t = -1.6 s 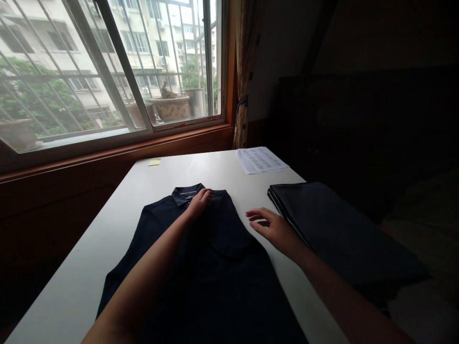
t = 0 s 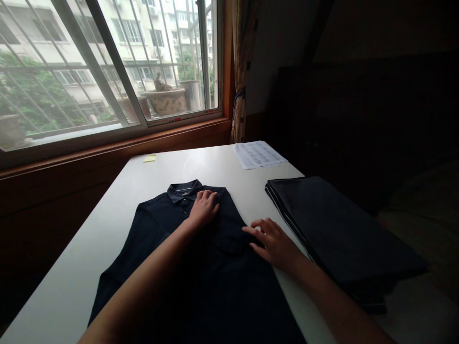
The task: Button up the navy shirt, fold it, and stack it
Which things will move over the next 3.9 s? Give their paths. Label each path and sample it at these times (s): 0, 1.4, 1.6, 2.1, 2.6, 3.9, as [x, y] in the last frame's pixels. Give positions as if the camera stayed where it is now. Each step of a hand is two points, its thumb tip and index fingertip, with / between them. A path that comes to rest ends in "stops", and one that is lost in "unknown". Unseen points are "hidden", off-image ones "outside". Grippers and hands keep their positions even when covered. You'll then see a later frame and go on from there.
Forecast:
navy short-sleeved button shirt: [199, 269] [199, 269] [199, 269] [199, 271] [197, 271] [191, 278]
left hand: [218, 205]/[218, 193] [234, 211]/[234, 197] [234, 210]/[234, 195] [234, 210]/[234, 196] [234, 210]/[234, 195] [121, 257]/[119, 241]
right hand: [255, 241]/[243, 230] [251, 242]/[250, 245] [252, 239]/[251, 242] [251, 240]/[249, 243] [250, 240]/[251, 244] [250, 232]/[249, 227]

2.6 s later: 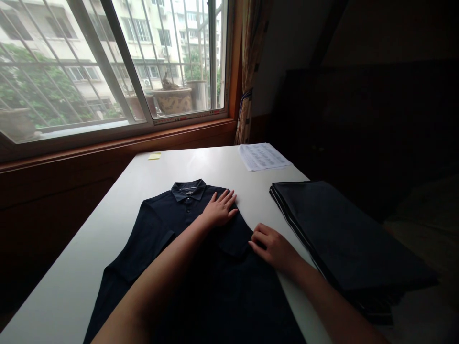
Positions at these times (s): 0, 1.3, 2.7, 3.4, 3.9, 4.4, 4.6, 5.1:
navy short-sleeved button shirt: [199, 269] [193, 277] [189, 277] [192, 273] [188, 271] [188, 265] [186, 264] [187, 259]
left hand: [237, 211]/[237, 196] [125, 252]/[122, 236] [142, 239]/[147, 232] [169, 204]/[170, 196] [157, 201]/[161, 194] [158, 190]/[157, 185] [165, 185]/[161, 183] [149, 186]/[146, 186]
right hand: [253, 241]/[254, 246] [252, 233]/[251, 228] [253, 234]/[253, 224] [268, 281]/[263, 252] [250, 246]/[249, 229] [257, 254]/[256, 232] [264, 287]/[263, 246] [264, 261]/[261, 235]

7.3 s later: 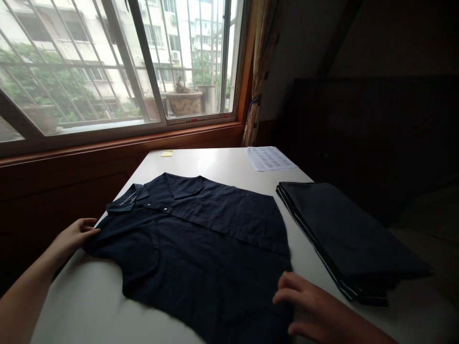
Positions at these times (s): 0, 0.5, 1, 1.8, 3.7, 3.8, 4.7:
navy short-sleeved button shirt: [201, 239] [203, 241] [207, 251] [210, 250] [207, 239] stops
left hand: [101, 227]/[96, 221] [104, 230]/[100, 222] [79, 276]/[80, 271] [154, 194]/[153, 189] unknown
right hand: [296, 335]/[277, 312] [295, 330]/[290, 337] [341, 315]/[329, 315] [264, 194]/[262, 190] [243, 191]/[245, 185] unknown

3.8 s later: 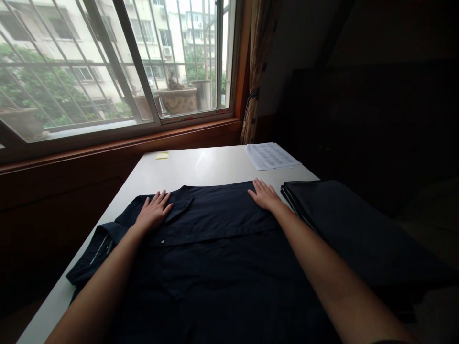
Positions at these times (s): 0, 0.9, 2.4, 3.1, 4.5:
navy short-sleeved button shirt: [208, 247] [206, 248] [200, 263] stops

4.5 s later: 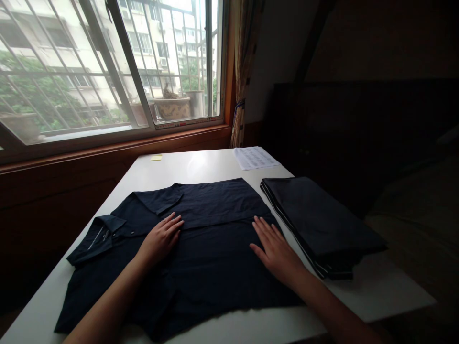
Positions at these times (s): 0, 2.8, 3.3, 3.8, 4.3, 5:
right hand: [252, 245]/[252, 224] [326, 288]/[309, 279] unknown

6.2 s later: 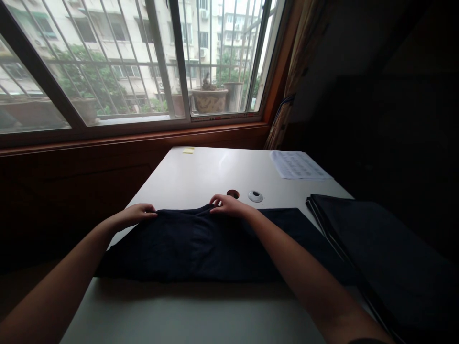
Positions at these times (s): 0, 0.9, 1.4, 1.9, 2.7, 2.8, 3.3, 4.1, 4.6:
left hand: [162, 216]/[157, 218] [167, 208]/[168, 202] [212, 211]/[213, 201] [226, 234]/[235, 221] [253, 274]/[265, 255] [252, 276]/[263, 255] [248, 280]/[261, 258] [281, 305]/[292, 273] [303, 317]/[312, 284]
right hand: [212, 213]/[211, 207] [233, 212]/[236, 207] [286, 211]/[289, 211] [291, 209]/[288, 196] [258, 241]/[254, 223] [259, 247]/[256, 227] [291, 248]/[291, 228] [297, 247]/[298, 227] [307, 240]/[301, 225]

